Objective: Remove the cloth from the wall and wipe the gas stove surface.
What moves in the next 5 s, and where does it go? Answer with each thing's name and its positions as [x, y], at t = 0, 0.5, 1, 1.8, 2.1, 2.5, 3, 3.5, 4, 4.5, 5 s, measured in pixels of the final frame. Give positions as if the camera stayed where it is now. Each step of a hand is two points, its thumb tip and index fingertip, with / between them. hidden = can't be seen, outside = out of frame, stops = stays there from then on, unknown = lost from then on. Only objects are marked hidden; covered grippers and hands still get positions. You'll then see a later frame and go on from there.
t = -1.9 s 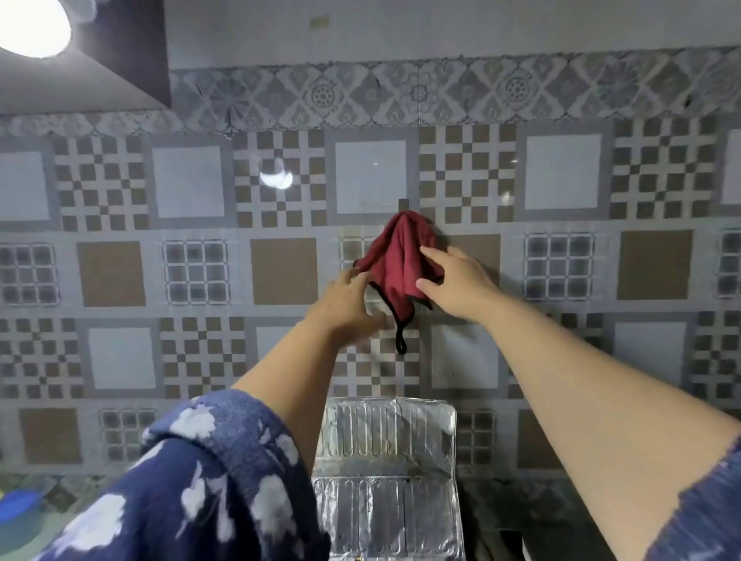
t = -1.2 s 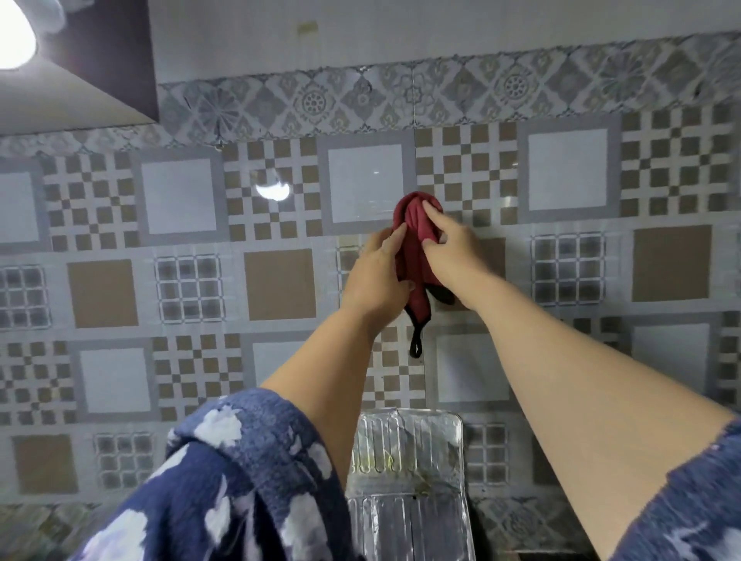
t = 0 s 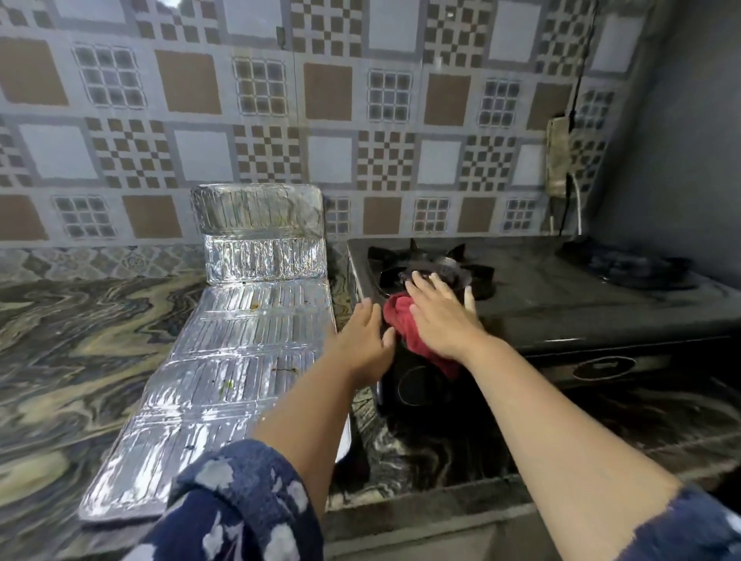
red cloth with black trim: [412, 329] [434, 336] [437, 337] [511, 306] [569, 298] [541, 299] [692, 303] [721, 282] [614, 289] [554, 269] [511, 252]
left hand: [391, 326]/[378, 299] [389, 327]/[377, 301] [401, 311]/[380, 314] [477, 309]/[472, 304] [492, 308]/[474, 309] [542, 292]/[526, 289] [593, 295]/[563, 292] [598, 292]/[568, 288] [588, 285]/[566, 292] [525, 262]/[513, 262] [485, 244]/[476, 245]
right hand: [412, 304]/[403, 283] [429, 322]/[409, 305] [432, 325]/[416, 306] [509, 301]/[496, 287] [569, 301]/[554, 285] [541, 298]/[522, 283] [690, 299]/[670, 288] [707, 287]/[707, 289] [608, 294]/[599, 288] [542, 269]/[540, 259] [506, 252]/[498, 247]

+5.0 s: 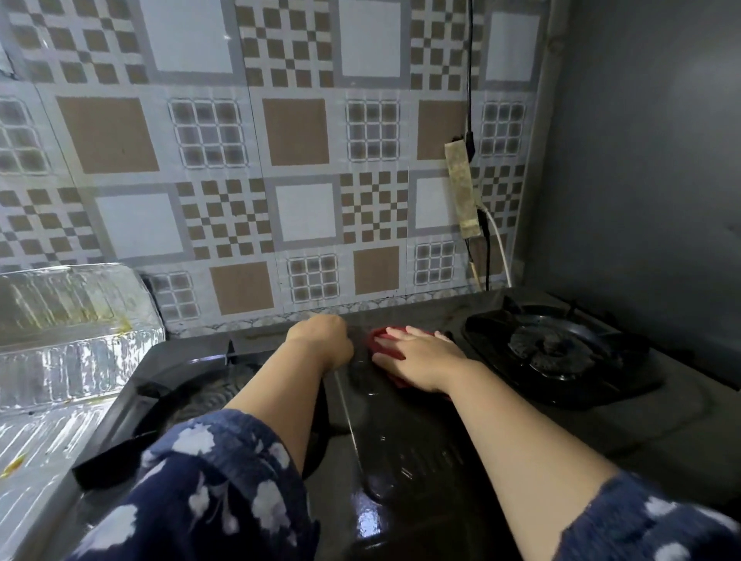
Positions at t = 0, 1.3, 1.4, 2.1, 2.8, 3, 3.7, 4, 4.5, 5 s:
red cloth with black trim: [387, 347] [481, 293] [498, 289] [420, 305] [310, 333] [291, 332] [187, 345] [216, 332] [135, 355] [88, 457]
left hand: [345, 339]/[340, 338] [420, 318]/[401, 306] [418, 319]/[400, 306] [373, 324]/[353, 306] [213, 339]/[202, 344] [182, 341]/[173, 358] [147, 383]/[152, 365] [142, 383]/[150, 364] [78, 417]/[109, 388] outside/[43, 538]
right hand: [374, 352]/[376, 335] [460, 308]/[482, 288] [463, 303]/[470, 292] [398, 305]/[401, 297] [300, 332]/[291, 324] [286, 333]/[271, 324] [181, 354]/[168, 338] [203, 332]/[196, 326] [117, 339]/[127, 342] [74, 438]/[108, 415]

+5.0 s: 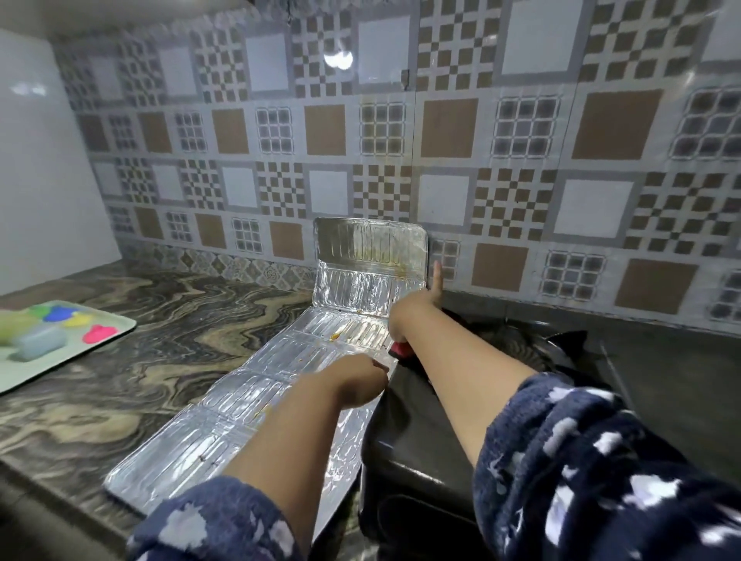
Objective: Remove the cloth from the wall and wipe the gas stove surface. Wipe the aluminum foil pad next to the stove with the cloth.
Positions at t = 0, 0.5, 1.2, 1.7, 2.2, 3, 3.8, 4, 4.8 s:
red cloth with black trim: [402, 347] [399, 331] [385, 383] [389, 434] [263, 464] [172, 472] [235, 458] [275, 446] [229, 422]
left hand: [376, 380]/[385, 381] [387, 412]/[392, 410] [365, 422]/[380, 425] [368, 457]/[391, 413] [216, 465]/[240, 421] [166, 499]/[161, 442] [205, 485]/[204, 415] [202, 492]/[210, 420] [200, 451]/[210, 394]
right hand: [403, 331]/[413, 326] [392, 356]/[397, 345] [386, 388]/[397, 374] [384, 426]/[396, 421] [254, 437]/[270, 438] [153, 471]/[158, 448] [212, 461]/[223, 435] [255, 438]/[271, 416] [216, 414]/[222, 397]

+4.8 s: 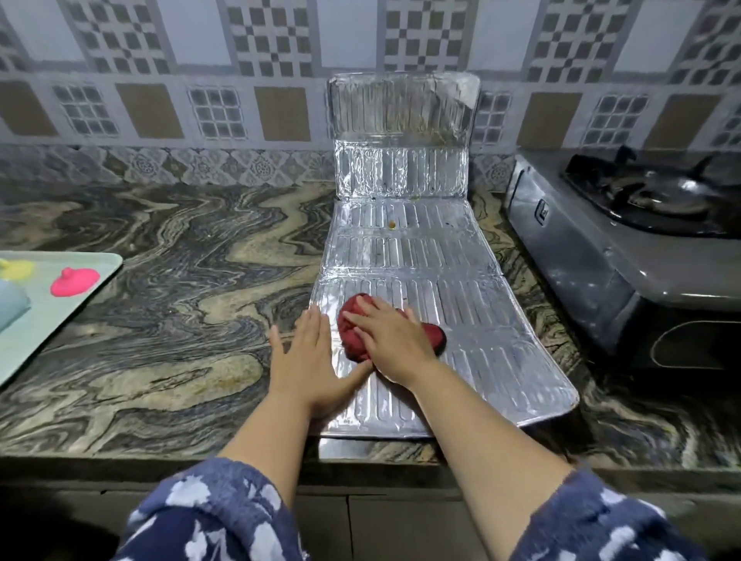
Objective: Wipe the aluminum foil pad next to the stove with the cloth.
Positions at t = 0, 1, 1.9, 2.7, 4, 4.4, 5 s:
red cloth with black trim: [370, 327] [430, 295] [366, 264] [427, 261] [394, 245] [402, 258] [455, 241]
ribbed aluminum foil pad: [410, 251] [408, 252] [419, 252] [406, 264] [415, 277] [417, 286] [404, 282]
left hand: [375, 360]/[324, 307] [391, 298]/[351, 269] [356, 276]/[328, 252] [357, 288]/[329, 263] [367, 288]/[347, 252] [373, 279]/[349, 246] [382, 279]/[351, 242]
right hand: [356, 323]/[343, 305] [405, 294]/[400, 277] [350, 261]/[339, 249] [411, 253]/[412, 238] [378, 239]/[374, 227] [386, 247]/[384, 237] [438, 233]/[442, 223]

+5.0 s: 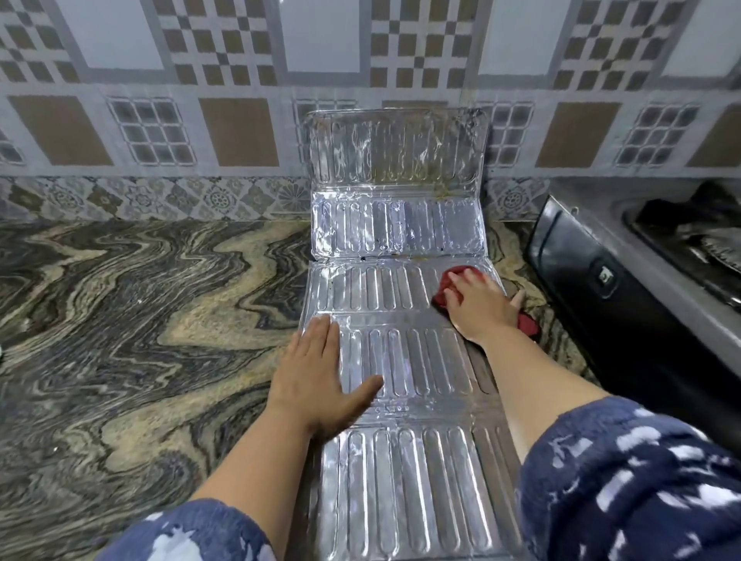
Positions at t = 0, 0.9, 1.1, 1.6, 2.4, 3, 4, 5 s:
red cloth with black trim: [470, 297] [522, 431] [437, 392] [340, 353] [377, 317] [466, 313] [484, 360] [488, 393]
ribbed aluminum foil pad: [405, 356] [417, 439] [410, 445] [416, 446] [411, 441] [411, 447] [405, 446] [370, 543]
left hand: [377, 372]/[334, 311] [392, 524]/[326, 402] [378, 470]/[318, 385] [362, 453]/[315, 378] [374, 377]/[327, 322] [385, 379]/[333, 323] [457, 404]/[408, 358] [485, 503]/[403, 424]
right hand: [448, 289]/[451, 271] [513, 411]/[482, 384] [440, 373]/[411, 358] [319, 359]/[305, 338] [368, 307]/[336, 287] [450, 309]/[442, 281] [459, 330]/[461, 332] [459, 376]/[450, 356]

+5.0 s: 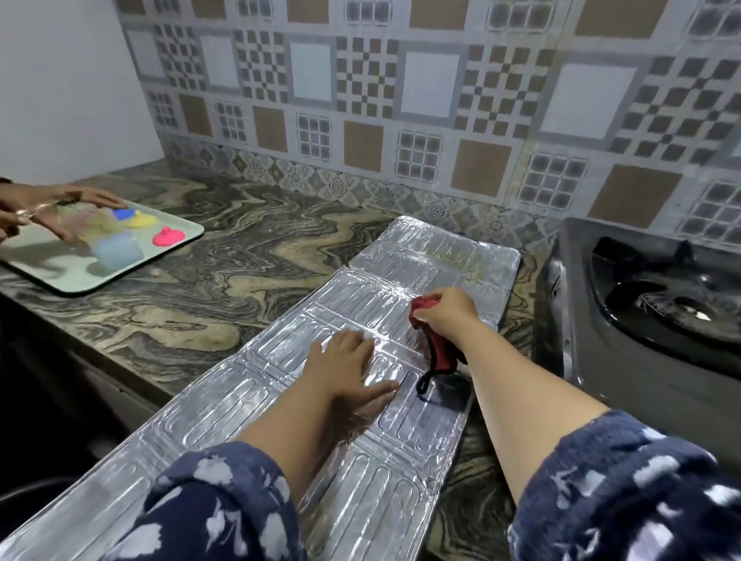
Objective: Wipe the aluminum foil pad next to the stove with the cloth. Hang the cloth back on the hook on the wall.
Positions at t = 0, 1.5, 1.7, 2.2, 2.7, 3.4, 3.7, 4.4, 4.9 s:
red cloth with black trim: [435, 335] [403, 252] [401, 246] [474, 263] [472, 287] [497, 276] [466, 297] [434, 272] [473, 209]
ribbed aluminum foil pad: [330, 399] [372, 365] stops
left hand: [395, 383]/[373, 331] [403, 294]/[371, 263] [405, 293]/[372, 261] [405, 291]/[372, 260] [406, 291]/[372, 261] [406, 293]/[372, 261] [408, 295]/[374, 263] [415, 262]/[415, 241] [449, 158]/[470, 147]
right hand: [416, 312]/[421, 305] [393, 247]/[386, 231] [393, 244]/[387, 230] [461, 260]/[470, 245] [456, 283]/[462, 271] [481, 273]/[489, 260] [455, 297]/[450, 280] [439, 247]/[425, 232] [474, 198]/[472, 157]

